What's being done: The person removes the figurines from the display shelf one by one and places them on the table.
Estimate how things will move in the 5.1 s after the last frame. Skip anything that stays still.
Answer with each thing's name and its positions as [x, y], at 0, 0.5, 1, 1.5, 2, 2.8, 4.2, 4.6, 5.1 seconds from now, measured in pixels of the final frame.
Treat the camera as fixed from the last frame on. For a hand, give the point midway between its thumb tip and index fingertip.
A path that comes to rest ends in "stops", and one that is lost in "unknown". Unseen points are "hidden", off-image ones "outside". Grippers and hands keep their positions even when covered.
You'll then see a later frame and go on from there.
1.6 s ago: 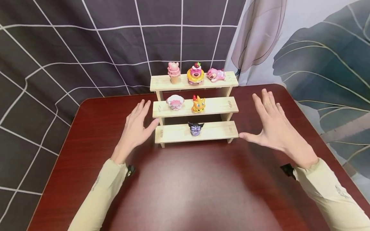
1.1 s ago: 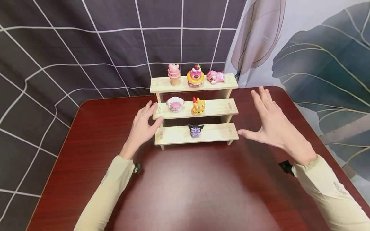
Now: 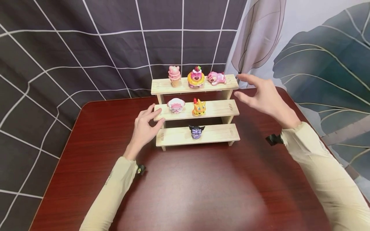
pink lying bear figurine: [217, 78] [217, 78] [217, 78] [216, 78] [216, 78] [217, 77] [214, 104] [208, 117] [196, 133]
right hand: [240, 85] [231, 75] [226, 76] [222, 78] [222, 77] [224, 78] [220, 104] [214, 117] [203, 132]

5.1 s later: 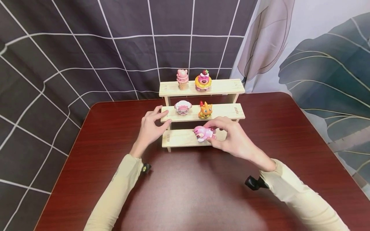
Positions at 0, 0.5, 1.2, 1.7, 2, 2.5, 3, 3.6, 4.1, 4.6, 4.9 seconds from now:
pink lying bear figurine: [204, 133] [192, 147] [180, 158] [174, 166] [171, 169] [167, 173] stops
right hand: [209, 134] [196, 149] [183, 160] [177, 167] [173, 171] [170, 174] [169, 175] [169, 177] [176, 173] [186, 163] [194, 151]

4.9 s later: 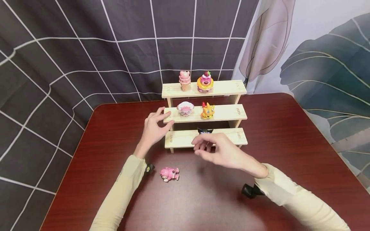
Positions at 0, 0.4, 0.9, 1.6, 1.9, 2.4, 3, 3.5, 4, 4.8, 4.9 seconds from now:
right hand: [197, 151] [211, 125] [221, 107] [221, 90] [219, 84] [216, 80] [211, 79] [208, 79] stops

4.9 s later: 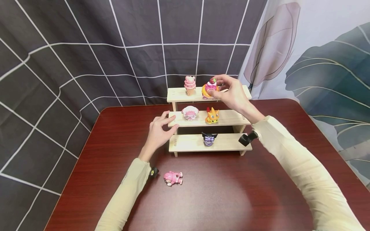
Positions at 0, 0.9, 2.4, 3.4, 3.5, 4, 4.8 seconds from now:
bear figurine with yellow ring and strawberry: [211, 89] [208, 99] [200, 129] [198, 150] [197, 152] [195, 160] [194, 169]
right hand: [213, 86] [210, 95] [203, 129] [199, 149] [199, 151] [198, 160] [195, 169]

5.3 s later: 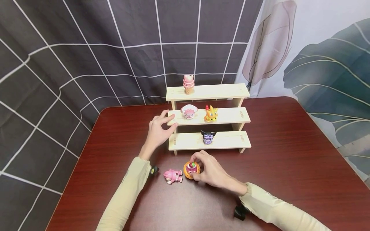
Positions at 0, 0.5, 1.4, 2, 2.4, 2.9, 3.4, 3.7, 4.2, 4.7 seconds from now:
right hand: [193, 171] [194, 172] [195, 173] [201, 169] [205, 159] [206, 133] [207, 104] [206, 98] [205, 88] [200, 83]

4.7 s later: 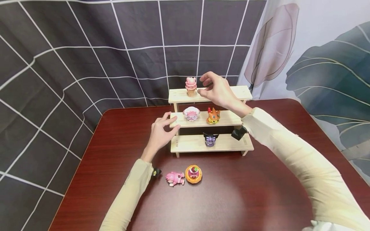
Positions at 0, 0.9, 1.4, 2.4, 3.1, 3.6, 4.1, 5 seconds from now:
pink ice cream cone figurine: [191, 87] [191, 86] [191, 86] [191, 87] [195, 91] [198, 98] [202, 106] [212, 126]
right hand: [203, 85] [195, 84] [193, 84] [193, 85] [197, 89] [201, 96] [204, 105] [214, 125]

